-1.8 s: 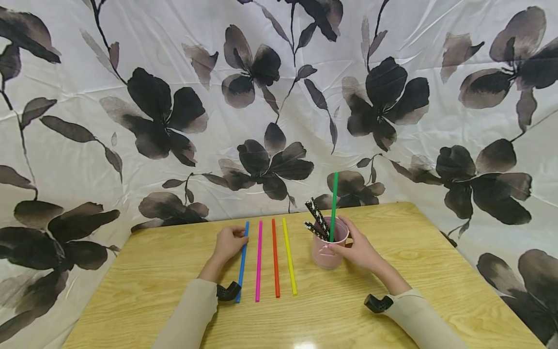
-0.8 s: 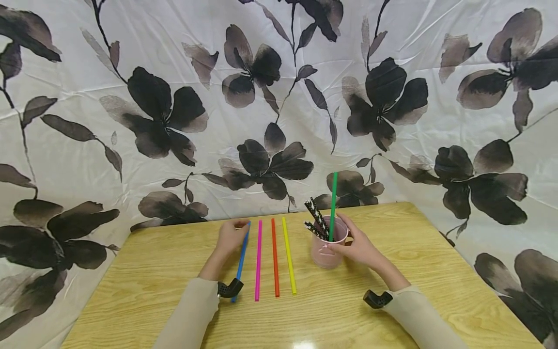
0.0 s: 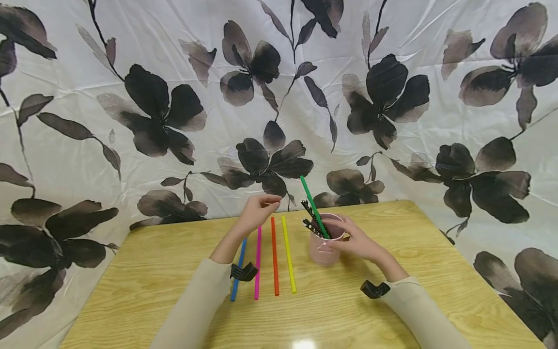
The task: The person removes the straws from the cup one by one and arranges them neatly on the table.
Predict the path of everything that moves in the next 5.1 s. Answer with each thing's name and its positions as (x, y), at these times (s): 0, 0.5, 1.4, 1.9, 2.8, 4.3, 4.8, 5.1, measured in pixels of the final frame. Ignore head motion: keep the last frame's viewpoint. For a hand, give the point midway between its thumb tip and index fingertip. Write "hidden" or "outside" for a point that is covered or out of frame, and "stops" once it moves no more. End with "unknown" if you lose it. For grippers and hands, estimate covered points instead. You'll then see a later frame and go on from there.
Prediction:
green straw: (317, 215) (317, 214) (310, 206) (283, 183) (241, 206) (220, 264) (225, 263) (226, 263)
left hand: (273, 201) (295, 189) (285, 182) (254, 155) (216, 167) (222, 227) (226, 230) (227, 230)

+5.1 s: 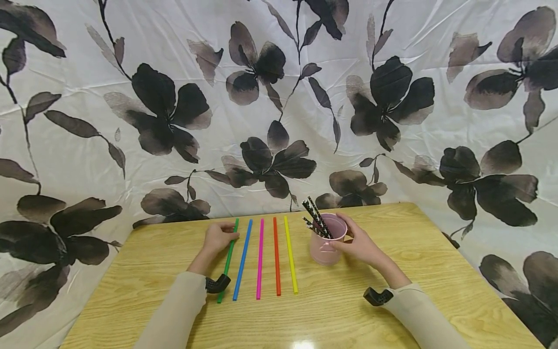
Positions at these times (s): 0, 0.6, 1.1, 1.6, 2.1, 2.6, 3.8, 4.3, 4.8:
left hand: (230, 228) (230, 229) (230, 229) (230, 230) (229, 228) (252, 222) (305, 228) (315, 234) (314, 232)

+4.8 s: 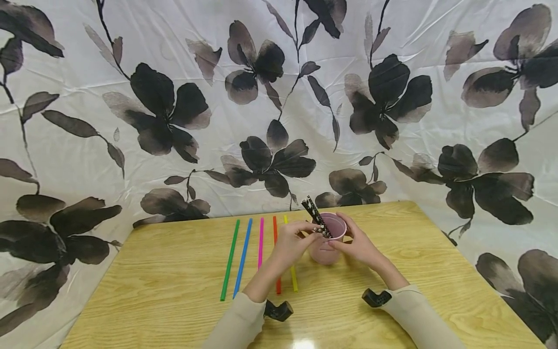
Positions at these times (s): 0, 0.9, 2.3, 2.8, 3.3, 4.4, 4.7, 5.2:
black patterned straw: (322, 232) (261, 224) (197, 253) (206, 253) (213, 251) (218, 249) stops
left hand: (313, 231) (241, 201) (196, 226) (206, 229) (214, 231) (219, 231) stops

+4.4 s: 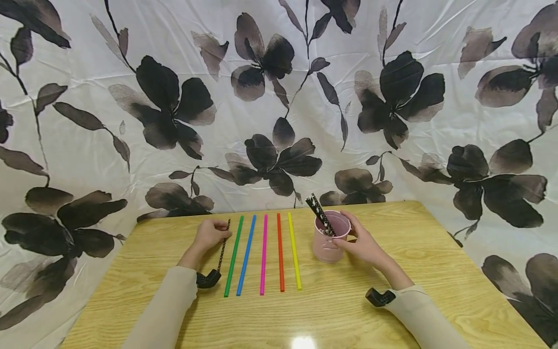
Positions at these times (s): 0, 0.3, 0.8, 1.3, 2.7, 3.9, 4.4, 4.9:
black patterned straw: hidden hidden hidden hidden hidden (321, 229) (288, 199) (237, 193)
left hand: (223, 228) (224, 227) (225, 227) (224, 224) (305, 229) (303, 216) (262, 184) (219, 170)

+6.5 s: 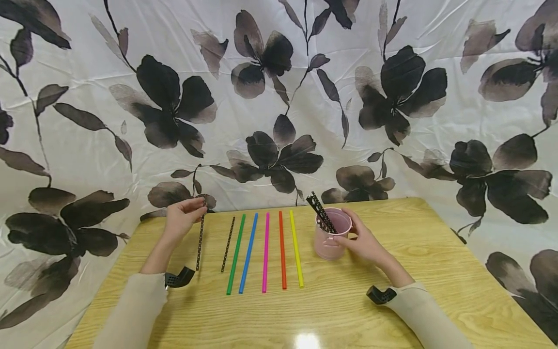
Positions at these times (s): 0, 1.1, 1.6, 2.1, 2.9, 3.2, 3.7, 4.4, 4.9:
black patterned straw: (201, 236) (211, 243) (211, 244) (216, 245) stops
left hand: (198, 203) (210, 220) (211, 223) (217, 222) (219, 222) (219, 223) (219, 223) (228, 214) (273, 221)

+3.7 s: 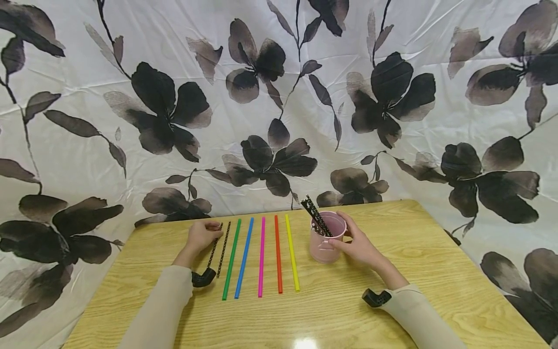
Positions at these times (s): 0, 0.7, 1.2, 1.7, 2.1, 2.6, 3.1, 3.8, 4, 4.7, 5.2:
black patterned straw: hidden hidden hidden hidden (322, 232) (322, 232) (303, 216) (211, 207) (202, 214) (191, 235) (192, 245)
left hand: (215, 227) (224, 218) (268, 224) (301, 227) (308, 230) (309, 226) (278, 203) (195, 181) (189, 187) (187, 203) (193, 216)

